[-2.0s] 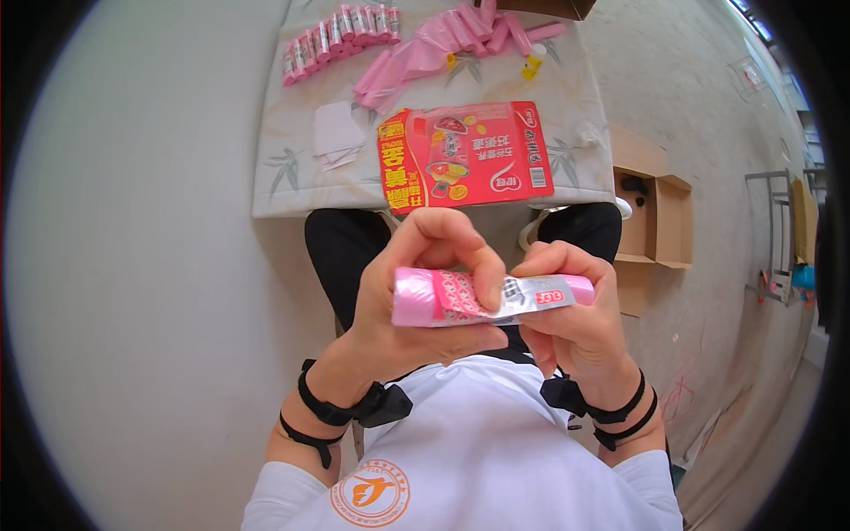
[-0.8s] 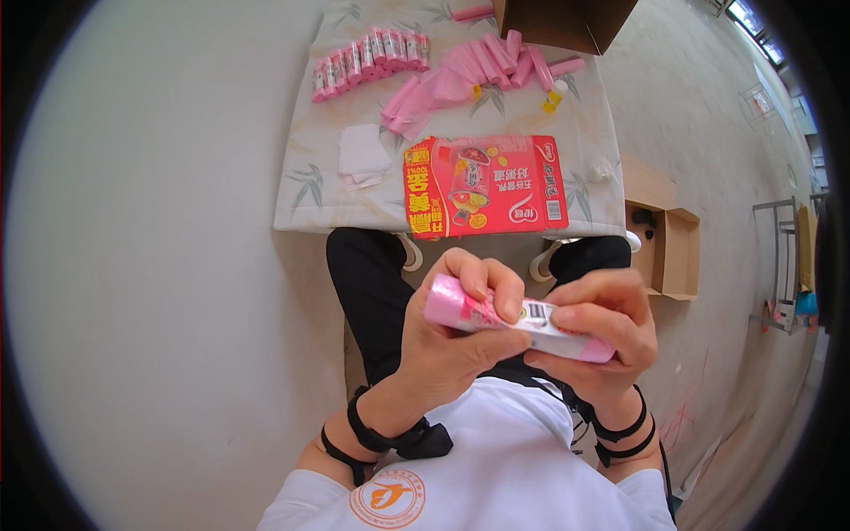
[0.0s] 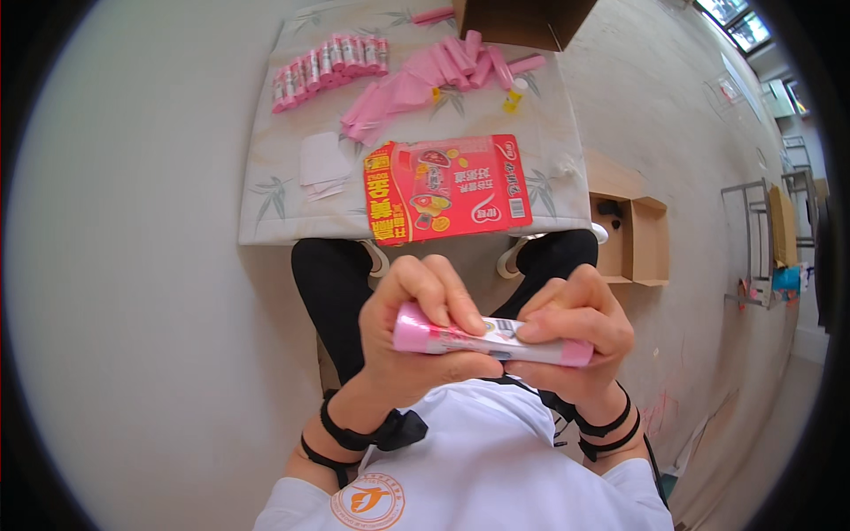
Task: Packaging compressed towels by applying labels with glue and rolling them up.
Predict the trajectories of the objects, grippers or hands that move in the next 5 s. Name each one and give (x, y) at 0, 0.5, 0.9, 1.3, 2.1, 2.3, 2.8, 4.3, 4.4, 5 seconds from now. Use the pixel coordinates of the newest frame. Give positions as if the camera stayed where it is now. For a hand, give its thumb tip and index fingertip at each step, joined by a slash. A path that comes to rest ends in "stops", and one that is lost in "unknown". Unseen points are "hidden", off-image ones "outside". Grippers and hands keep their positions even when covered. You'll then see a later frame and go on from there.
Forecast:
pink roll with printed label: (491, 337) (497, 337) (493, 338) (494, 345) (495, 341) (494, 320) (480, 302) (416, 277) (412, 276) (388, 235)
left hand: (500, 370)/(439, 317) (483, 371)/(489, 319) (486, 369)/(462, 336) (491, 375)/(442, 349) (498, 425)/(477, 249) (522, 352)/(493, 252) (427, 254)/(474, 239) (400, 238)/(432, 241) (393, 235)/(429, 242) (365, 191)/(398, 199)
right hand: (500, 365)/(524, 328) (511, 357)/(521, 318) (505, 360)/(530, 328) (505, 368)/(544, 355) (496, 377)/(524, 391) (498, 352)/(518, 381) (479, 338)/(492, 340) (408, 331)/(401, 307) (405, 329)/(399, 307) (386, 273)/(387, 286)

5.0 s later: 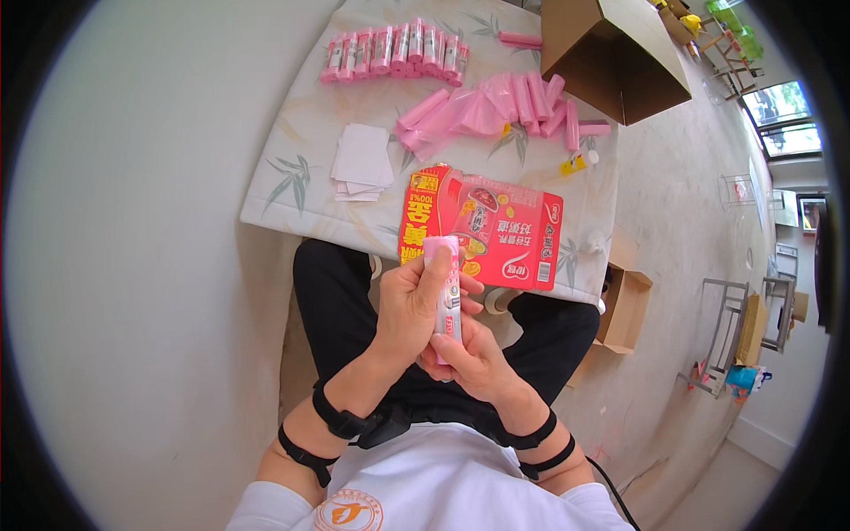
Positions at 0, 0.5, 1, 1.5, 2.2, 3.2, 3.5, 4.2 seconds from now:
pink roll with printed label: (445, 295) (448, 203) (362, 33) (366, 46) stops
crumpled white tissue: (596, 243) (596, 243) (596, 243) (596, 243) (596, 243) (484, 220) (443, 213) (508, 205)
left hand: (443, 248)/(462, 256) (437, 208)/(451, 208) (365, 40)/(352, 40) (416, 133)/(415, 121) (440, 296)/(439, 289) (425, 264)/(432, 221) stops
right hand: (436, 338)/(431, 348) (445, 249)/(433, 242) (497, 260)/(495, 249) (537, 164)/(531, 163) (511, 376)/(510, 377) (583, 245)/(589, 236) (463, 223)/(460, 218) (511, 219)/(510, 209)

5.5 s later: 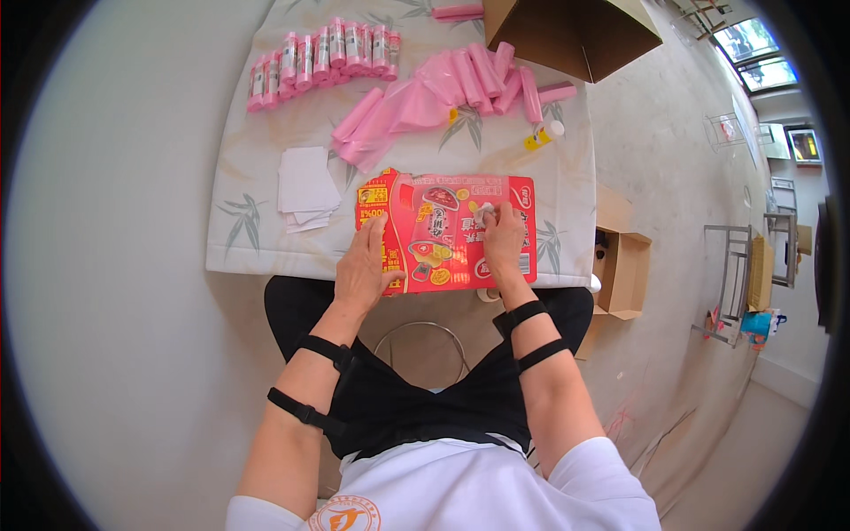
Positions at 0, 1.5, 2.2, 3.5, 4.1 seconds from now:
crumpled white tissue: (485, 214) hidden hidden (551, 195) hidden
left hand: (400, 274)/(381, 215) (395, 264)/(384, 220) (396, 273)/(398, 241) (512, 328)/(504, 282) (523, 276)/(541, 253)
right hand: (490, 217)/(492, 210) (581, 190)/(576, 187) (571, 192)/(577, 189) (556, 208)/(554, 206) (588, 193)/(592, 178)

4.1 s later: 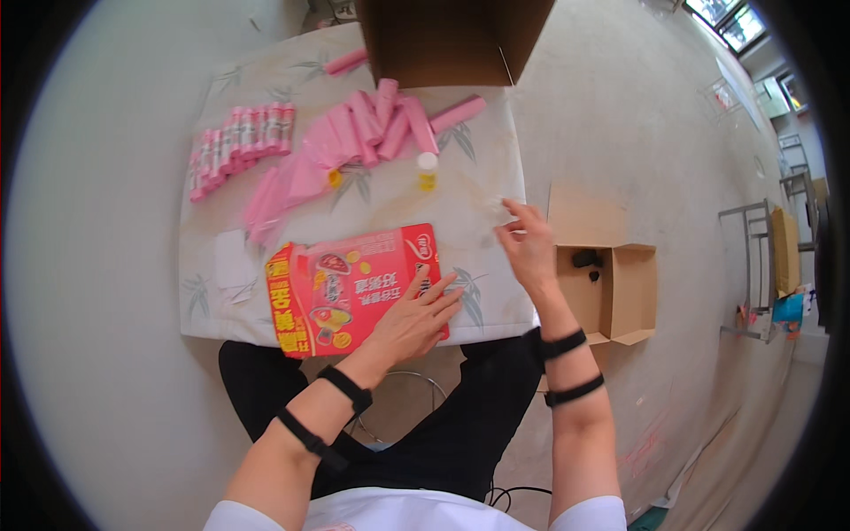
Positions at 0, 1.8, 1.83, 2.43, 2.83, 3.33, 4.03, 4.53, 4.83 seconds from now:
bunch of white paper labels: (235, 259) (319, 311) (325, 309) (346, 291) (338, 325) (341, 322) (352, 309) (352, 298) (341, 283)
left hand: (440, 332)/(458, 304) (316, 323)/(323, 319) (319, 319)/(328, 317) (336, 302)/(336, 285) (325, 321)/(328, 307) (328, 330)/(332, 318) (337, 324)/(339, 308) (334, 322)/(330, 301) (334, 297)/(329, 271)
right hand: (501, 224)/(504, 205) (346, 305)/(347, 294) (350, 303)/(351, 292) (362, 289)/(367, 276) (367, 313)/(372, 309) (362, 299)/(366, 291) (389, 271)/(387, 269) (365, 305)/(372, 282) (361, 290)/(360, 276)

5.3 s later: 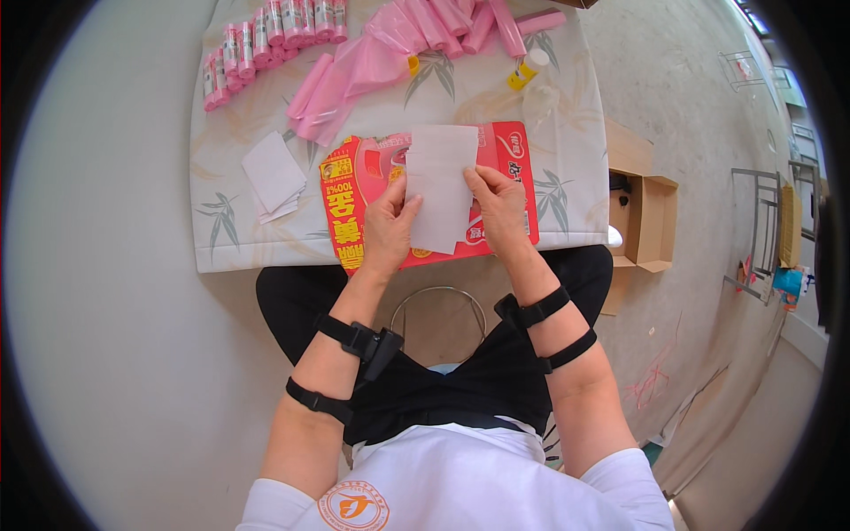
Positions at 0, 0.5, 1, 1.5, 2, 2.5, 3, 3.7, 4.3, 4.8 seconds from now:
yellow and white glue stick: (527, 69) (527, 69) (527, 69) (527, 69) (527, 69) (527, 69) (527, 69) (573, 91) (457, 212) (435, 203)
left hand: (422, 198)/(417, 171) (420, 207)/(409, 176) (426, 211)/(408, 173) (422, 204)/(412, 188) (424, 206)/(410, 189) (423, 219)/(424, 194) (431, 238)/(434, 215) (436, 253)/(441, 224) (446, 263)/(447, 236) (450, 262)/(451, 235)
right hand: (466, 172)/(458, 172) (462, 176)/(459, 172) (458, 182)/(463, 175) (456, 182)/(465, 176) (460, 181)/(472, 174) (456, 232)/(452, 205) (468, 205)/(466, 182) (541, 92)/(558, 76) (453, 221)/(448, 199) (433, 207)/(424, 191)

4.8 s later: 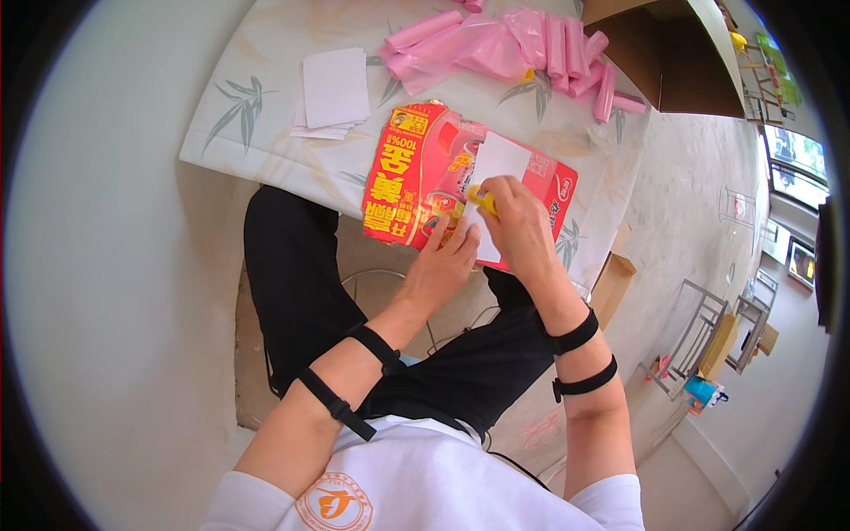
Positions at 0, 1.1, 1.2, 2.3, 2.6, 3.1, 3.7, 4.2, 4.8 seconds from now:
yellow and white glue stick: (491, 204) (497, 193) (499, 191) (540, 203) (532, 228) (576, 285) (616, 192) (604, 186) (610, 192)
left hand: (461, 260)/(472, 236) (460, 258)/(470, 234) (461, 257)/(472, 234) (460, 257)/(469, 236) (459, 254)/(470, 232) (473, 261)/(472, 230) (471, 261)/(471, 234) (467, 258)/(467, 235) (413, 31)/(407, 14)
right hand: (486, 207)/(489, 189) (488, 196)/(497, 182) (492, 193)/(500, 179) (530, 209)/(538, 192) (521, 231)/(529, 214) (588, 290)/(568, 270) (600, 196)/(606, 177) (580, 181)/(604, 177) (573, 269)/(608, 254)

